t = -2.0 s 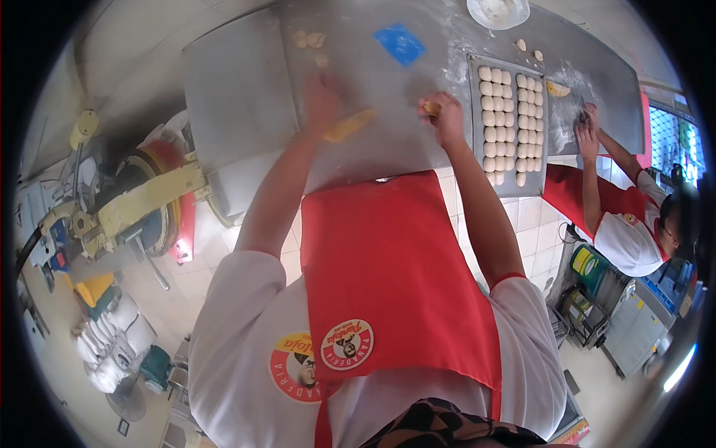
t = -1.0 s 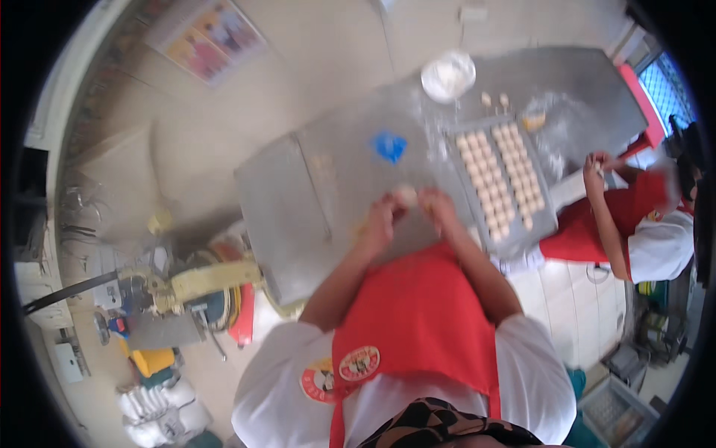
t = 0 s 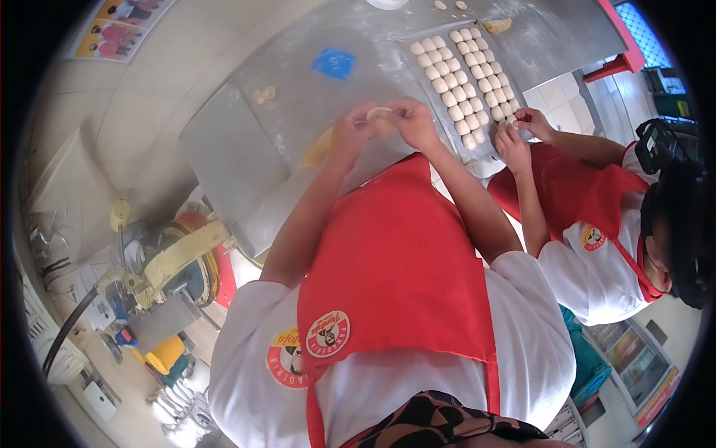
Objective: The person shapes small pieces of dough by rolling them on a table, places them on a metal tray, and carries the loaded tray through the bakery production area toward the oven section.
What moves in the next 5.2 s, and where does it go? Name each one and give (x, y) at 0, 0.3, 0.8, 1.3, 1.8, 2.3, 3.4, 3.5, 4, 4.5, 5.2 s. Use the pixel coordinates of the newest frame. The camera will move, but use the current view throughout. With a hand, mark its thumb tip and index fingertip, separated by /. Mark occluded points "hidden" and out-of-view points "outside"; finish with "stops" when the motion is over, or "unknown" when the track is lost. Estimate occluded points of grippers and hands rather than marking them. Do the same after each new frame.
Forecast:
small pale dough piece: (378, 113) (389, 120) (395, 131) (387, 118) (389, 128) (392, 138) (481, 138) (481, 138) (488, 133) stops
left hand: (377, 116)/(375, 110) (388, 123)/(387, 115) (394, 136)/(394, 128) (386, 131)/(377, 121) (375, 146)/(375, 139) (383, 139)/(381, 131) (461, 165)/(477, 142) (461, 162)/(477, 141) (338, 145)/(324, 126) (338, 145)/(325, 132) (271, 92)/(262, 89)
right hand: (381, 114)/(381, 109) (392, 121)/(392, 114) (400, 133)/(399, 128) (387, 122)/(387, 117) (383, 111)/(383, 94) (393, 144)/(394, 130) (487, 133)/(492, 128) (492, 134)/(496, 132) (464, 141)/(486, 134) (431, 128)/(446, 116) (394, 134)/(397, 127)

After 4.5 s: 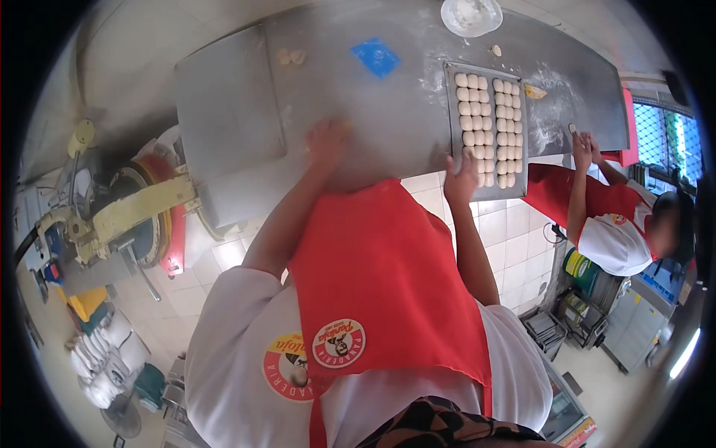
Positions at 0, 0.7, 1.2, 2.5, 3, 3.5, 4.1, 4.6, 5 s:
long yellow lump of filling: (328, 131) (328, 131) (328, 131) (328, 131) (317, 104) (402, 114) (371, 93) (420, 139) (434, 148)
small cluster of pale dough scraps: (291, 56) (291, 56) (300, 56) hidden hidden hidden (386, 109) (426, 149) (439, 155)
small pinch of yellow filling: hidden hidden hidden (414, 154) (426, 167) (407, 128) hidden hidden hidden
left hand: (347, 139)/(339, 122) (303, 58)/(294, 50) (315, 63)/(307, 52) (424, 163)/(431, 136) (333, 106)/(326, 96) (401, 112)/(394, 94) (391, 93)/(386, 80) (446, 41)/outside unknown
right hand: (444, 160)/(460, 153) (409, 152)/(412, 145) (422, 151)/(421, 148) (427, 139)/(411, 136) (430, 156)/(420, 152) (419, 107)/(400, 102) (438, 110)/(389, 101) (444, 120)/(418, 121) (457, 131)/(435, 130)

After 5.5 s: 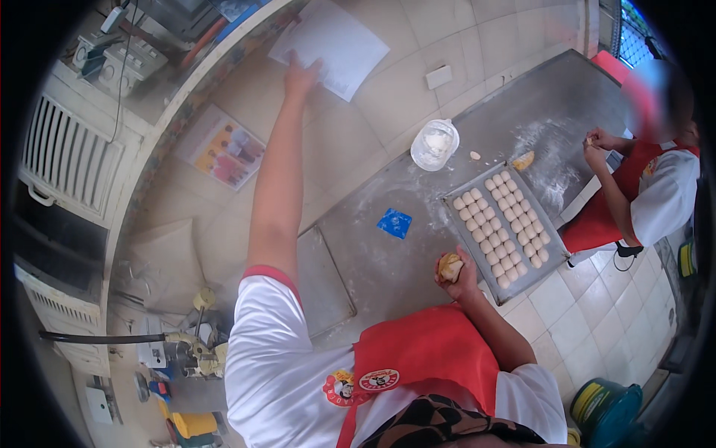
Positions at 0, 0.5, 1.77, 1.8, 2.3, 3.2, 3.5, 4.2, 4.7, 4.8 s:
left hand: (318, 62)/(288, 50) (320, 64)/(287, 57) (314, 68)/(283, 59) (315, 68)/(283, 60) (317, 72)/(285, 64) (315, 79)/(286, 66) stops

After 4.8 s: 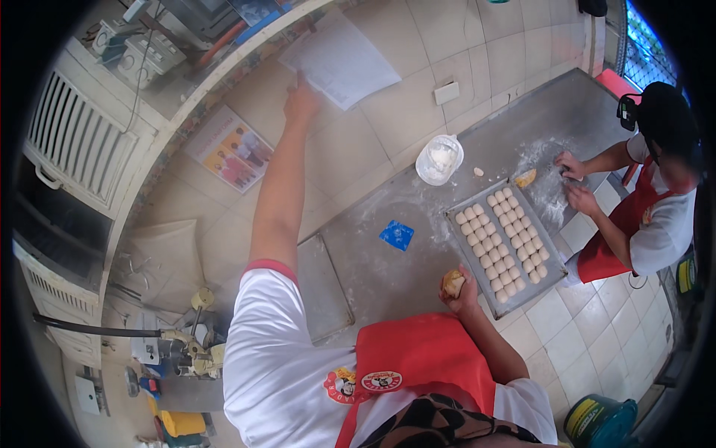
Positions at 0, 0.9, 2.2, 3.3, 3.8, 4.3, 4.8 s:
long yellow lump of filling: (452, 282) (453, 285) (454, 286) (398, 296) (341, 358) (356, 416) hidden
left hand: (321, 92)/(297, 70) (320, 94)/(298, 71) (315, 99)/(297, 73) (401, 277)/(421, 275) (329, 353)/(340, 347) (345, 410)/(352, 408) (367, 326)/(362, 319)
right hand: (461, 265)/(452, 273) (463, 267)/(453, 275) (462, 269)/(453, 276) (404, 297)/(410, 276) (413, 346)/(416, 333) (440, 329)/(441, 313) (419, 332)/(420, 327)

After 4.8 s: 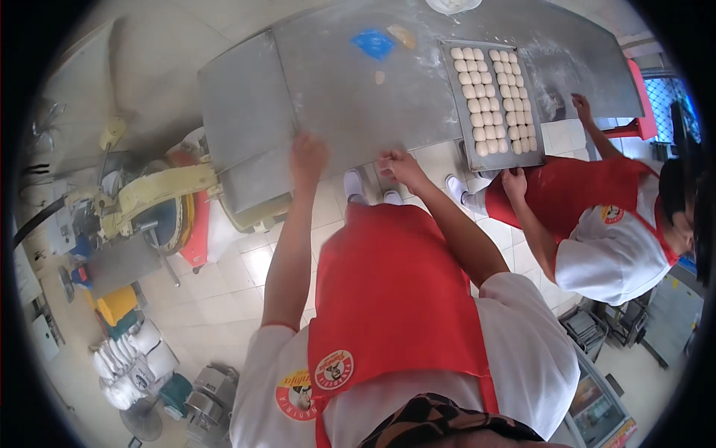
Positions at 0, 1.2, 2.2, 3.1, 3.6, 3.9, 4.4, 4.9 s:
small pale dough piece: (379, 77) (379, 77) (379, 77) (416, 97) (397, 87) (406, 82) (399, 93) (413, 100)
yellow wedge of filling: (402, 36) (415, 46) (348, 80) (353, 85) stops
small pinch of yellow filling: hidden hidden (443, 129) (435, 107) (434, 91) (409, 94) (394, 104) (409, 108)
left hand: (319, 141)/(312, 133) (405, 62)/(409, 51) (385, 92)/(383, 81) (413, 100)/(411, 98) (392, 81)/(395, 84) (396, 84)/(399, 84) (392, 94)/(392, 89) (406, 100)/(405, 98)
right hand: (382, 160)/(381, 156) (431, 94)/(432, 92) (443, 112)/(438, 116) (419, 100)/(419, 98) (427, 94)/(432, 82) (406, 88)/(406, 75) (402, 94)/(403, 94) (412, 98)/(413, 97)

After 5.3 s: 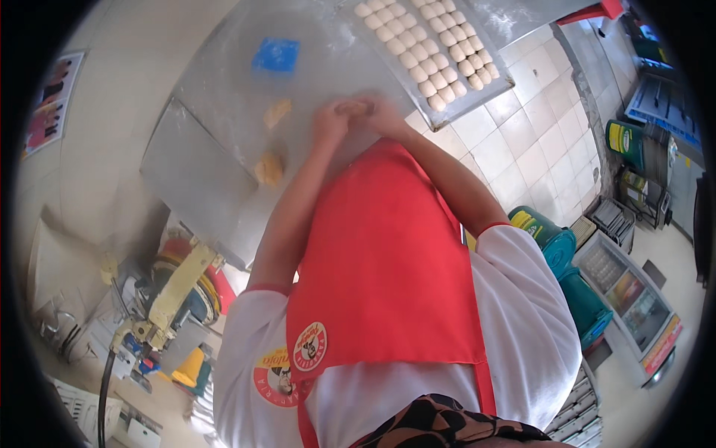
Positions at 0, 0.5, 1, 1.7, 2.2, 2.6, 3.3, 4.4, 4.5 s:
small pale dough piece: (354, 108) hidden hidden (358, 112) (371, 115) (516, 78) (501, 68) stops
left hand: (352, 110)/(348, 102) (354, 109)/(353, 101) (355, 109)/(348, 104) (346, 122)/(345, 109) (363, 114)/(365, 104) (435, 128)/(446, 106) (472, 114)/(485, 86) (386, 121)/(382, 102) (379, 123)/(375, 103)
right hand: (355, 115)/(352, 102) (364, 102)/(361, 97) (348, 99)/(348, 89) (362, 120)/(357, 103) (370, 124)/(374, 113) (508, 77)/(517, 75) (501, 70)/(504, 63) (465, 78)/(482, 66) (465, 69)/(483, 56)

